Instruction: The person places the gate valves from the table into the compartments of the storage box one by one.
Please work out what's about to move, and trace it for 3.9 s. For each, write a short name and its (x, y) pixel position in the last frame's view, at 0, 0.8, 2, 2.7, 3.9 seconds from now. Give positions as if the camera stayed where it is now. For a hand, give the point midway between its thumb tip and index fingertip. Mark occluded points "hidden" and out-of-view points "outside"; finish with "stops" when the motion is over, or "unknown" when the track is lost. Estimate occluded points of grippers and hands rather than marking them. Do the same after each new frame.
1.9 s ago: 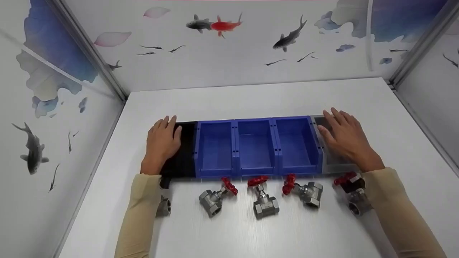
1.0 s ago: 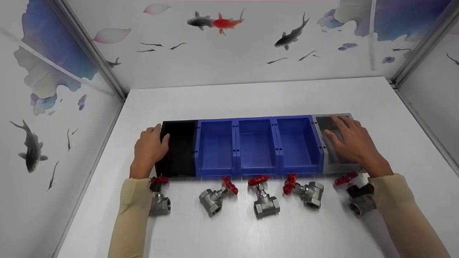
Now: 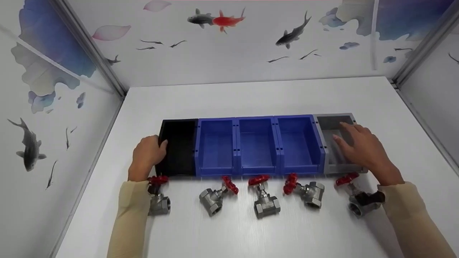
right hand: (340, 132) (350, 140) (365, 161) (360, 173) (357, 181)

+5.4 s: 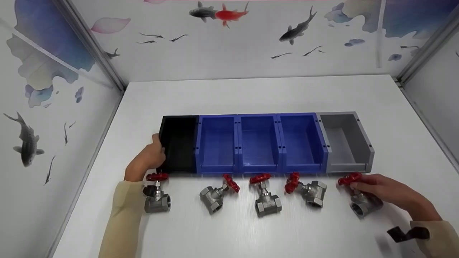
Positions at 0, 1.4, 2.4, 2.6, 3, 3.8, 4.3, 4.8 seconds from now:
steel gate valve with red handwheel: (359, 196) (359, 197) (361, 194) (362, 193) (360, 192) (357, 188) (357, 182) (358, 172)
right hand: (353, 186) (352, 186) (355, 184) (355, 182) (353, 182) (351, 181) (353, 175) (352, 165)

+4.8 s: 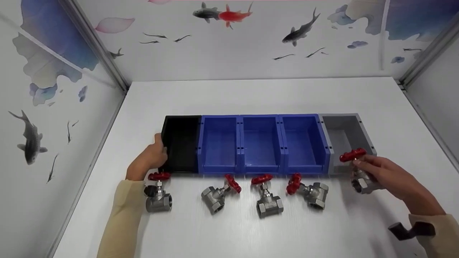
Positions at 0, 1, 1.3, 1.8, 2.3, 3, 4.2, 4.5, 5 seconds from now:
steel gate valve with red handwheel: (360, 174) (353, 159) (351, 157) (347, 153) (344, 148) stops
right hand: (355, 166) (350, 153) (349, 150) (345, 145) (341, 140) (339, 136) stops

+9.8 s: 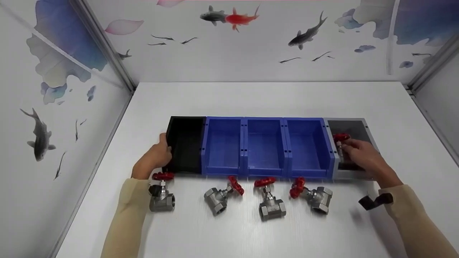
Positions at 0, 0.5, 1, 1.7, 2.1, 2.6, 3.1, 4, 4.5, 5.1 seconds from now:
right hand: (343, 143) (345, 145) (347, 147) (340, 162) (332, 171) (322, 177) (319, 184) (310, 190) (309, 194) (309, 195)

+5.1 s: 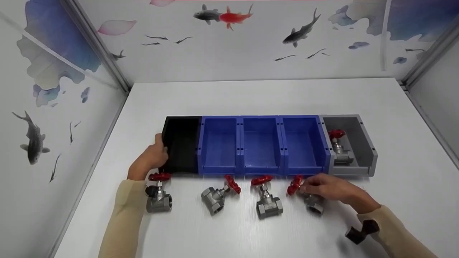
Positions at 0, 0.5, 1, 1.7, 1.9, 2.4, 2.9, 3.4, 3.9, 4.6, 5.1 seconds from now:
steel gate valve with red handwheel: (308, 195) (309, 198) (311, 197) (312, 194) (311, 194) (310, 192) (310, 187) (312, 182) (313, 179) (315, 170) (315, 166)
right hand: (306, 192) (307, 192) (308, 190) (305, 185) (303, 184) (305, 185) (305, 182) (308, 176) (308, 172) (311, 164) (315, 161)

